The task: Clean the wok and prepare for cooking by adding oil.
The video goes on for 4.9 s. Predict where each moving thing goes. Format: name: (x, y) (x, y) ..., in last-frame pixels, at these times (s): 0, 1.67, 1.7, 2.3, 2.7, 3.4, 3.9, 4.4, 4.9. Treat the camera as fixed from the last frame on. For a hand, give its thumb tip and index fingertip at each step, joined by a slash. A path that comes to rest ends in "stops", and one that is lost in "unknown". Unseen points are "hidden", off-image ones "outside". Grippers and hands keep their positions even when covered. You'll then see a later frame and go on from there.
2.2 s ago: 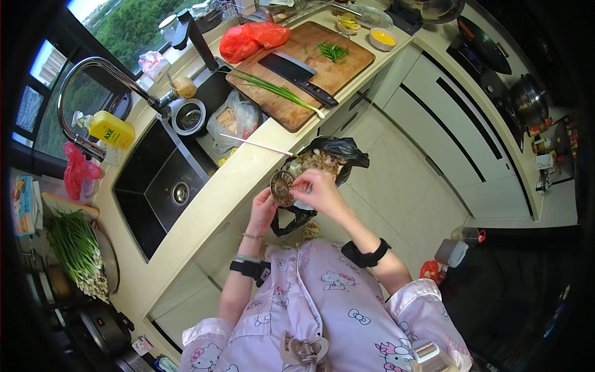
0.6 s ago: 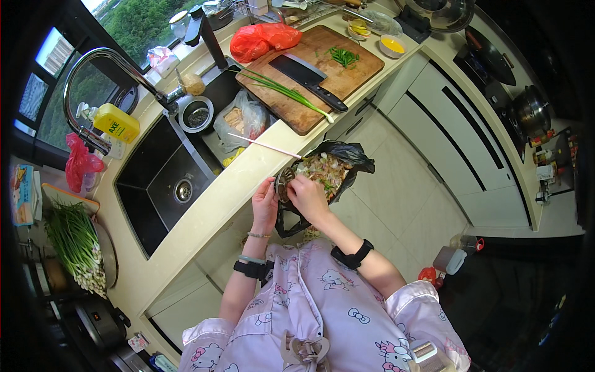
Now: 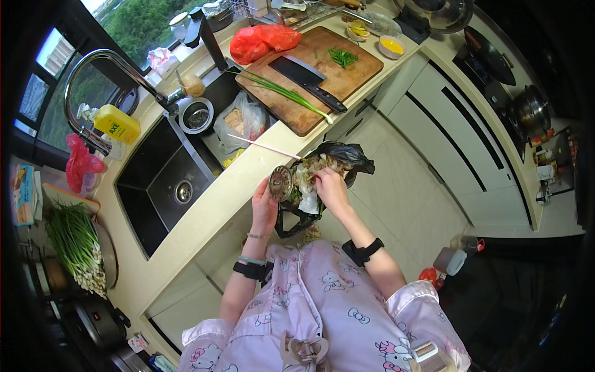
round metal sink strainer: (281, 183) (166, 197) (164, 198) (150, 211) (143, 217) (182, 196) stops
left hand: (269, 185)/(270, 175) (170, 202)/(172, 193) (168, 203)/(170, 195) (154, 218)/(155, 211) (158, 222)/(160, 214) (146, 272)/(149, 267) (139, 268)/(143, 264) (139, 263)/(143, 258) (129, 208)/(136, 203)
right hand: (317, 179)/(316, 176) (315, 185)/(316, 180) (313, 182)/(315, 177) (169, 191)/(169, 181) (148, 219)/(146, 213) (188, 191)/(188, 191) (192, 188)/(193, 188) (188, 186)/(190, 185) (184, 88)/(183, 79)

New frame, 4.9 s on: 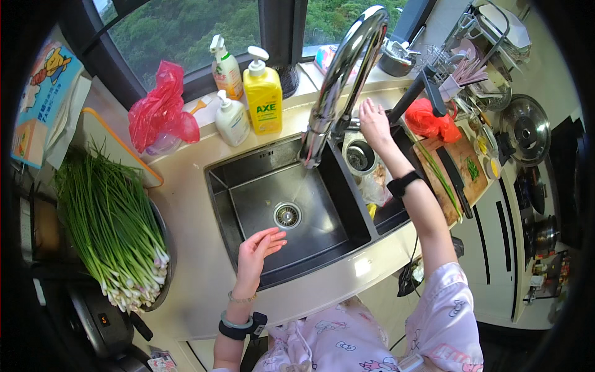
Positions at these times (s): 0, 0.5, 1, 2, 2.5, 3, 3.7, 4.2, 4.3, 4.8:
white paper towel: hidden hidden hidden hidden (410, 26) (439, 236) (493, 299) (519, 244) (518, 237) (516, 220)
left hand: (269, 235)/(277, 229) (299, 178)/(303, 177) (296, 194)/(297, 195) (300, 248)/(289, 237) (316, 202)/(320, 194) (417, 239)/(426, 230) (488, 294)/(490, 299) (521, 236)/(520, 243) (520, 227)/(520, 232) (518, 213)/(516, 215)
right hand: (364, 120)/(363, 109) (351, 144)/(350, 141) (300, 184)/(301, 182) (340, 69)/(344, 70) (404, 63)/(407, 57) (448, 269)/(449, 262) (491, 307)/(492, 300) (514, 260)/(511, 257) (518, 249)/(515, 250) (519, 218)/(518, 220)

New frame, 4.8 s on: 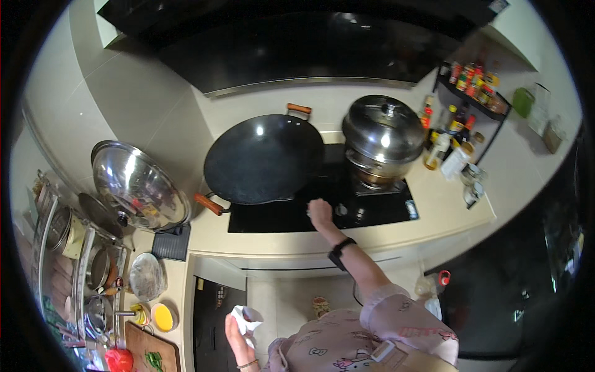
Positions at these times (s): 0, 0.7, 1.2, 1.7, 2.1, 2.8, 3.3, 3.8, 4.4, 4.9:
white paper towel: (246, 322) (256, 274) (283, 260) (294, 268) (267, 311) (291, 205) (288, 157) (279, 165) (285, 154) (276, 168)
left hand: (233, 316)/(240, 315) (238, 273)/(250, 266) (283, 272)/(278, 254) (260, 288)/(267, 265) (236, 284)/(253, 264) (292, 279)/(296, 262) (289, 270)/(290, 254) (394, 208)/(392, 180) (404, 202)/(404, 186) (377, 235)/(376, 198)
right hand: (309, 206)/(314, 208) (311, 215)/(312, 212) (283, 273)/(279, 268) (292, 280)/(291, 270) (273, 303)/(268, 294) (298, 197)/(290, 191) (282, 150)/(279, 152) (275, 160)/(274, 157) (282, 147)/(280, 145) (275, 165)/(275, 164)

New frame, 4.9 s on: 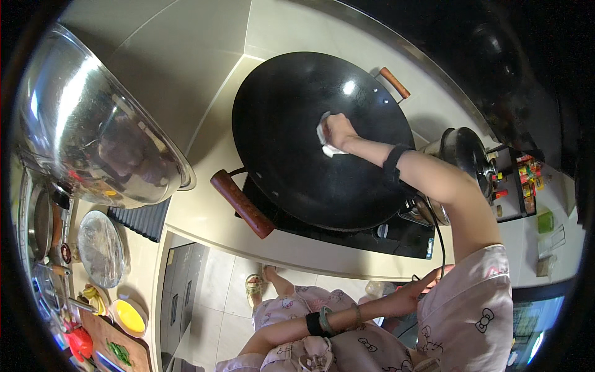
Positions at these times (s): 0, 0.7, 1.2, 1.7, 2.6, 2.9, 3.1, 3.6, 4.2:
white paper towel: (327, 137) (304, 157) (294, 149) (365, 119) (320, 122) (354, 195) (392, 189) (405, 310) (345, 362)
left hand: (435, 307)/(447, 267) (428, 308)/(442, 267) (424, 306)/(438, 269) (424, 310)/(440, 276) (411, 308)/(421, 275) (413, 329)/(432, 304) (406, 348)/(429, 327) (357, 346)/(363, 339) outside/(313, 369)
right hand: (328, 132)/(327, 130) (318, 158)/(315, 154) (307, 157)/(303, 152) (375, 121)/(375, 121) (340, 127)/(336, 128) (372, 198)/(366, 194) (422, 201)/(419, 190) (422, 315)/(430, 305) (360, 370)/(372, 365)

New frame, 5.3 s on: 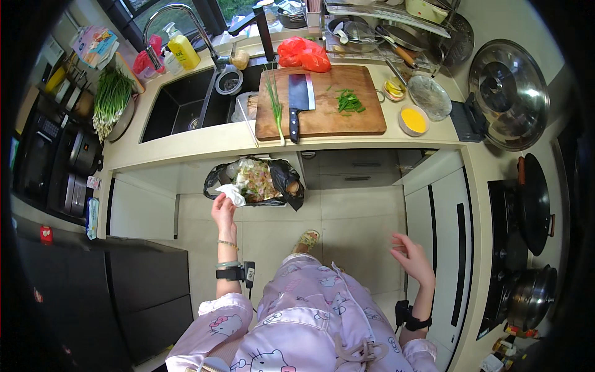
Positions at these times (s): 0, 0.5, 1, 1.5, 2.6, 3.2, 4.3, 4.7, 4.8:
glass oil dispenser with white lid: (508, 344) (508, 344) (508, 344) (508, 344) (500, 362) (563, 268) (559, 228) (552, 219) (551, 216)
left hand: (229, 197)/(225, 192) (231, 179)/(232, 179) (263, 161)/(281, 155) (407, 226)/(415, 227) (458, 252)/(460, 246) (490, 262)/(495, 256) (494, 261)/(495, 260) (491, 262)/(494, 260) (491, 265)/(497, 259)
right hand: (393, 251)/(395, 235) (396, 259)/(399, 251) (409, 298)/(415, 284) (442, 367)/(446, 364) (500, 371)/outside unknown

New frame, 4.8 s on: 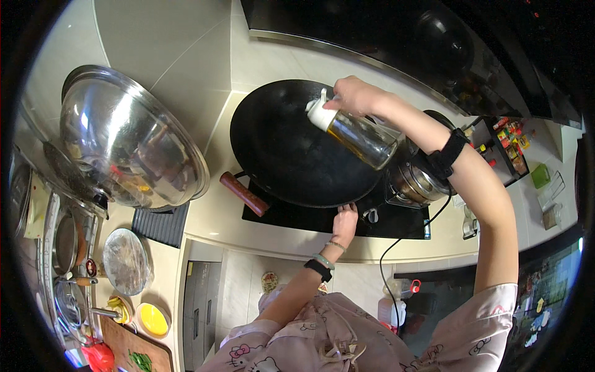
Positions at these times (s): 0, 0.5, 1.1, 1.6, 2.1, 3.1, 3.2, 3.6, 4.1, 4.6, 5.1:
glass oil dispenser with white lid: (353, 131) (363, 149) (375, 127) (364, 91) (493, 169) (460, 206) (460, 205) (464, 207) stops
black wok with wooden handles: (307, 143) (307, 143) (307, 143) (307, 143) (307, 143) (307, 143) (307, 143) (311, 141) (314, 131) (318, 133) (319, 140)
left hand: (353, 219)/(352, 207) (343, 284)/(349, 270) (293, 295)/(296, 281) (290, 299)/(293, 287) (315, 293)/(319, 284) (318, 303)/(314, 293) (309, 299)/(306, 291) (229, 195)/(233, 213) (240, 150)/(239, 171) (248, 157)/(250, 170) (253, 173)/(258, 188)
right hand: (331, 111)/(348, 107) (332, 120)/(352, 122) (349, 100)/(368, 101) (384, 69)/(387, 83) (518, 165)/(511, 170) (466, 209)/(465, 208) (466, 209)/(464, 208) (470, 226)/(471, 228) (445, 249)/(446, 247) (438, 246)/(439, 244) (437, 251)/(439, 247)

